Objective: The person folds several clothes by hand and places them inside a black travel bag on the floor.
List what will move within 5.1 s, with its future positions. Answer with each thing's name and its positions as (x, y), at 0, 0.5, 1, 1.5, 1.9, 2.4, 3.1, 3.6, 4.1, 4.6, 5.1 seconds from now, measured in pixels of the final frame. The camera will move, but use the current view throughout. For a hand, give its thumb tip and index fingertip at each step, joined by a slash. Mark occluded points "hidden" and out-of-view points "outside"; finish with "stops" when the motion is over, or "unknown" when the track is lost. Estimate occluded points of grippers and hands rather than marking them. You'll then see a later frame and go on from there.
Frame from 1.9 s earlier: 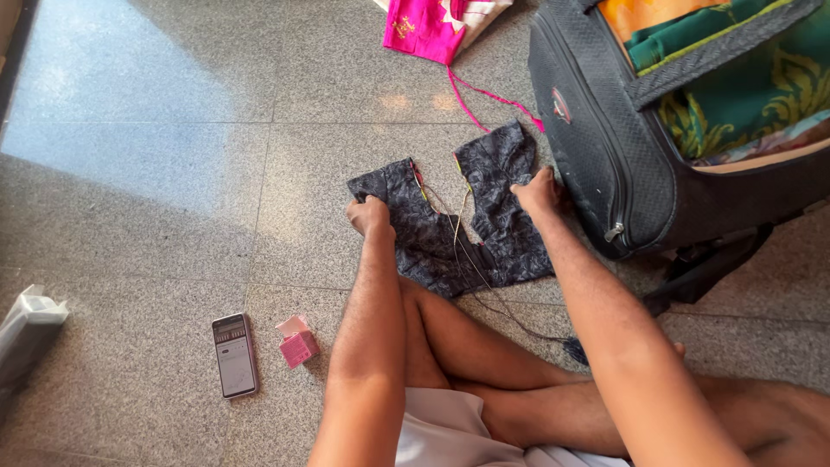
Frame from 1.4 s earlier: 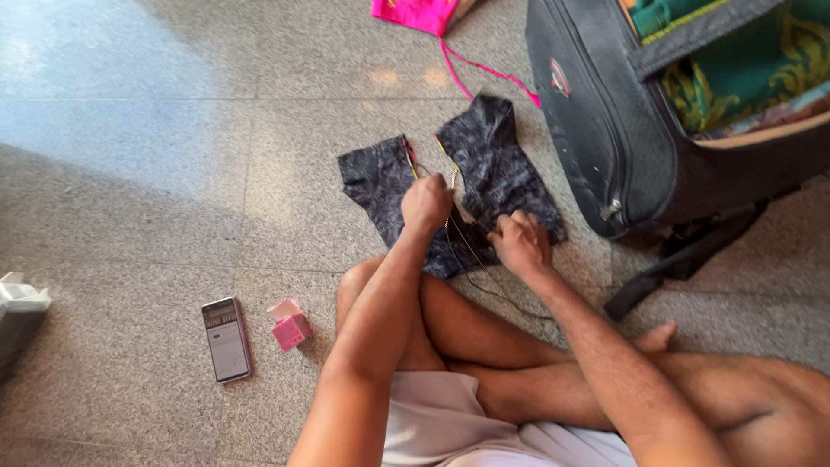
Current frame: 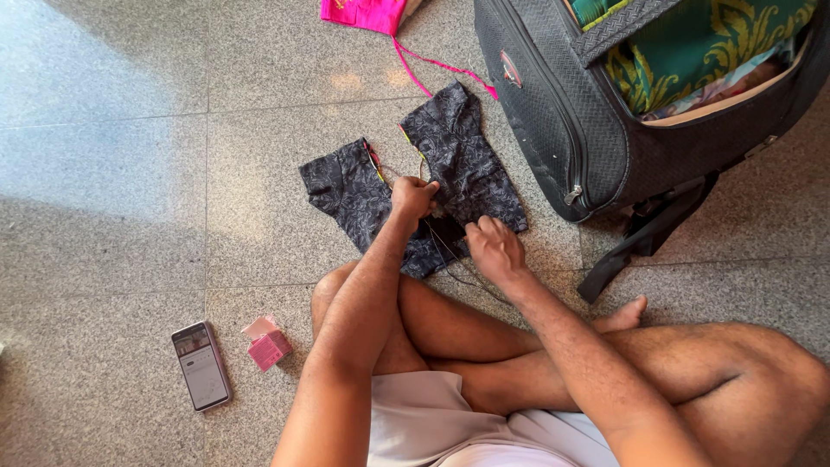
left hand: (436, 184)/(430, 194) (435, 181)/(428, 189) (424, 180)/(405, 177) (412, 220)/(390, 197) (409, 220)/(393, 189) (430, 259)/(423, 236) (347, 180)/(327, 179) (346, 171)/(324, 167) (448, 136)/(455, 113) (442, 141)/(453, 105) (449, 140)/(442, 102)
right hand: (479, 233)/(482, 244) (471, 239)/(471, 244) (451, 240)/(468, 247) (497, 223)/(521, 197) (464, 242)/(473, 244) (476, 227)/(475, 231) (480, 199)/(485, 190) (477, 122)/(479, 108) (471, 132)/(472, 118) (468, 138)/(475, 128) (474, 136)/(471, 121)

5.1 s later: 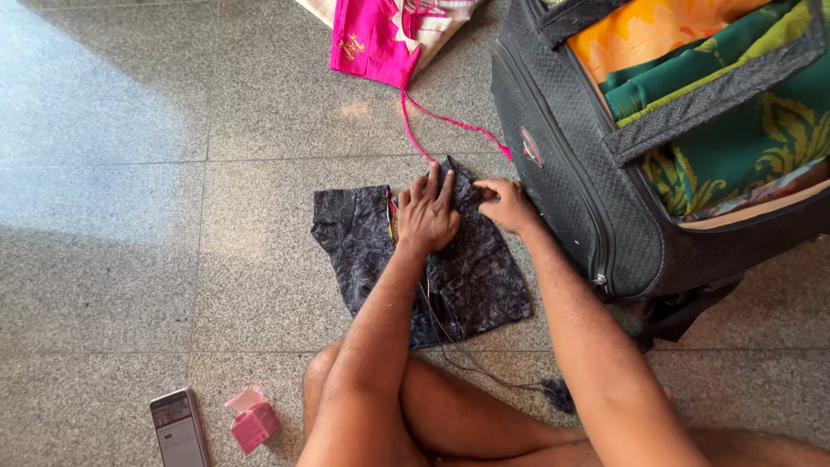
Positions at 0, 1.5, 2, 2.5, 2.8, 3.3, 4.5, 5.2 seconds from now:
dark grey patterned blouse: (425, 259) (428, 255) (428, 255) (424, 256) (426, 281) (504, 307) (633, 460) (573, 448)
left hand: (452, 212)/(446, 170) (430, 182)/(423, 181) (392, 175)/(374, 169) (338, 219)/(305, 217) (379, 222)/(363, 212) (463, 315)/(479, 307) (599, 431)/(616, 422) (547, 392)/(567, 378)
right hand: (480, 204)/(477, 187) (481, 190)/(483, 182) (483, 188)/(482, 183) (481, 186)/(485, 187) (475, 217)/(479, 223) (515, 372)/(517, 361) outside/(722, 449) outside/(596, 439)

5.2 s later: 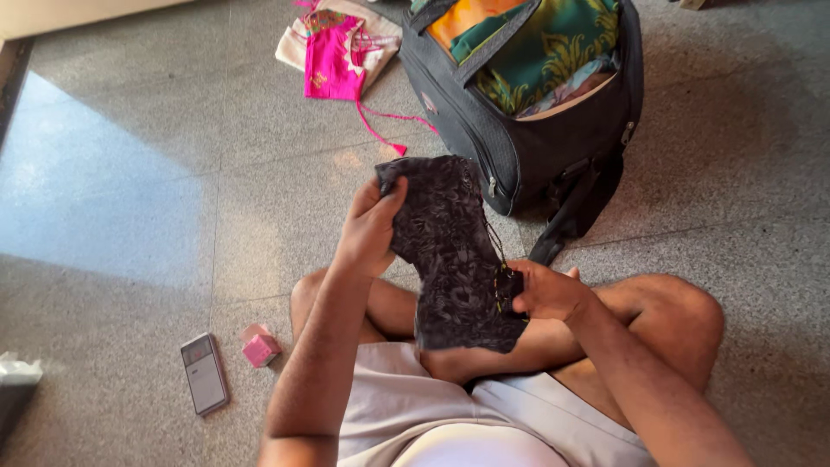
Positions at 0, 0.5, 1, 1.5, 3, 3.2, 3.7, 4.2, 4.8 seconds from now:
dark grey patterned blouse: (451, 253) (427, 240) (412, 226) (382, 208) (379, 218) (371, 215) (379, 205) (399, 199) (414, 211)
left hand: (402, 183)/(415, 178) (334, 165)/(348, 156) (305, 182)/(315, 169) (294, 204)/(299, 199) (310, 236)/(298, 237) (315, 233)/(305, 235) (338, 207)/(331, 204) (396, 207)/(387, 209) (398, 211)/(374, 200)
right hand: (515, 304)/(490, 277) (559, 241)/(507, 256) (531, 233)/(499, 233) (459, 220)/(461, 203) (463, 236)/(472, 217) (407, 244)/(406, 215) (350, 224)/(365, 203) (415, 197)/(413, 194) (424, 223)/(435, 202)

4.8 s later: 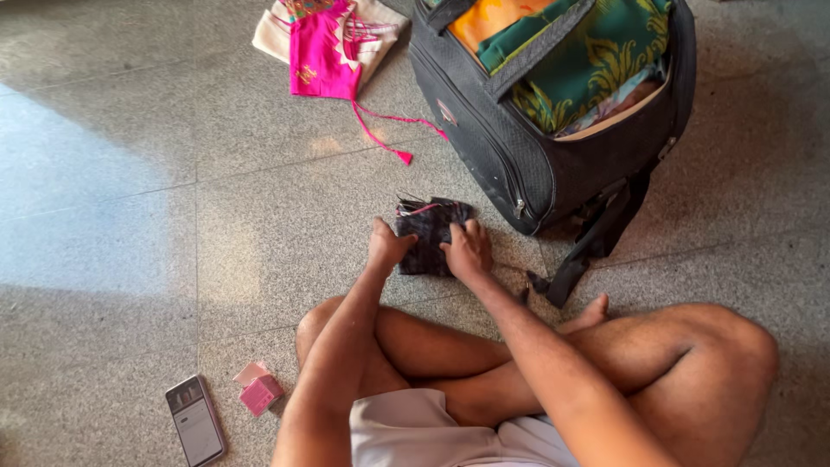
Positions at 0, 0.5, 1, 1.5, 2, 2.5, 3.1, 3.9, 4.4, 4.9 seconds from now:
dark grey patterned blouse: (431, 236) (430, 262) (446, 289) (416, 302) (493, 366) (521, 390) (522, 338) (556, 299) (606, 221) (677, 192)
black travel bag: (555, 101) (555, 101) (555, 101) (555, 101) (555, 101) (555, 101) (555, 101) (555, 101) (555, 101) (560, 64)
left hand: (413, 237)/(385, 224) (424, 254)/(432, 245) (402, 286)/(425, 263) (397, 310)/(399, 274) (461, 335)/(485, 316) (494, 379)/(519, 349) (480, 334)/(497, 308) (521, 295)/(532, 269) (621, 263)/(605, 231) (617, 125)/(616, 108)
right hand: (442, 250)/(453, 226) (458, 254)/(461, 242) (511, 313)/(493, 305) (564, 311)/(563, 308) (478, 364)/(469, 303) (525, 396)/(489, 317) (524, 306)/(539, 284) (548, 302)/(543, 261) (604, 255)/(600, 218) (675, 191)/(703, 169)

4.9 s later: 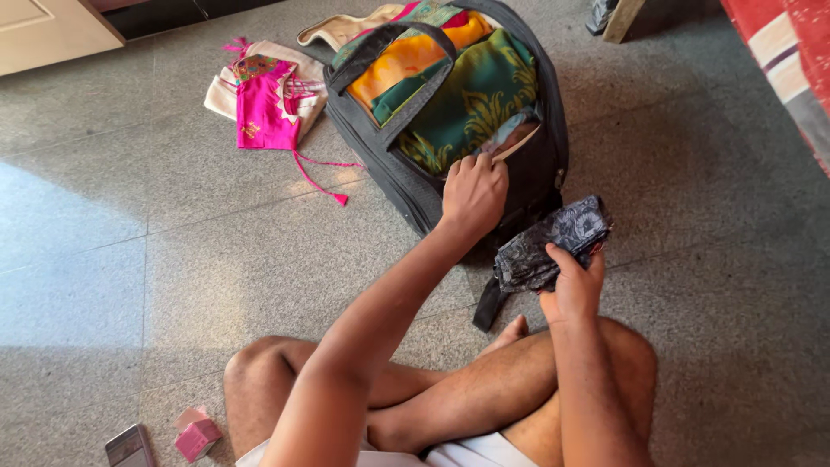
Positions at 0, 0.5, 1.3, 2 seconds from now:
dark grey patterned blouse: (551, 244) (567, 231) (410, 244) (412, 273)
black travel bag: (447, 123) (446, 129) (436, 199) (416, 195)
left hand: (498, 182)/(495, 166) (500, 182)/(496, 178) (463, 321)/(457, 285) (446, 314)/(440, 285)
right hand: (548, 244)/(573, 222) (567, 232)/(601, 214) (445, 252)/(415, 206) (438, 277)/(424, 270)

